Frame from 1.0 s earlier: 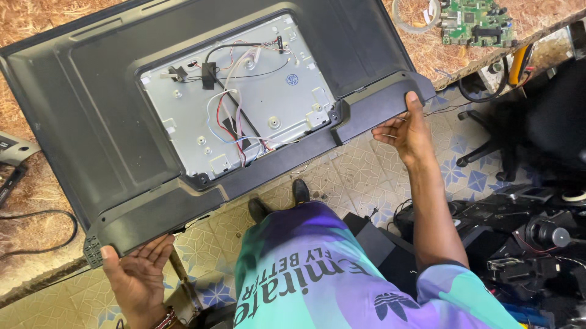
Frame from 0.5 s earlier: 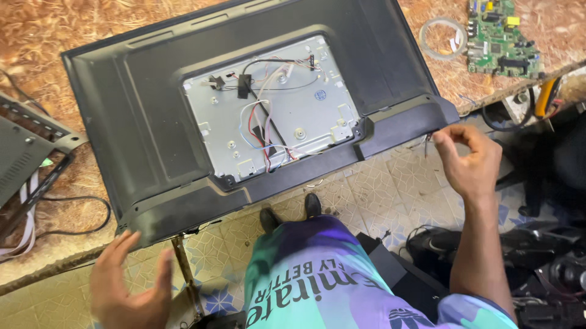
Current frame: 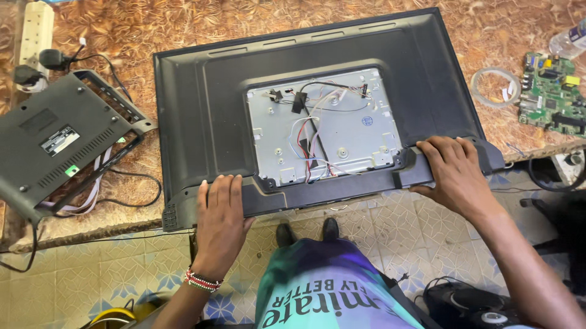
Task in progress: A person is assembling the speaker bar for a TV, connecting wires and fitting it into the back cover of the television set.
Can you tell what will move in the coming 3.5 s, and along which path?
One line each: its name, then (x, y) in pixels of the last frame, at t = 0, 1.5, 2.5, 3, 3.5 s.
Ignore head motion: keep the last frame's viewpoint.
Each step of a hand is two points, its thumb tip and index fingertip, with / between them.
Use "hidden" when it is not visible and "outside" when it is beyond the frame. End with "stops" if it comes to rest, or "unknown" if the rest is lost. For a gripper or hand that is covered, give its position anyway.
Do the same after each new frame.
black plastic speaker bar: (331, 190) (331, 188) (340, 193) (350, 185) (328, 195)
right hand: (415, 197)/(423, 151) (417, 197)/(433, 147) (424, 177)/(429, 147) (426, 171)/(429, 148) (430, 200)/(428, 147)

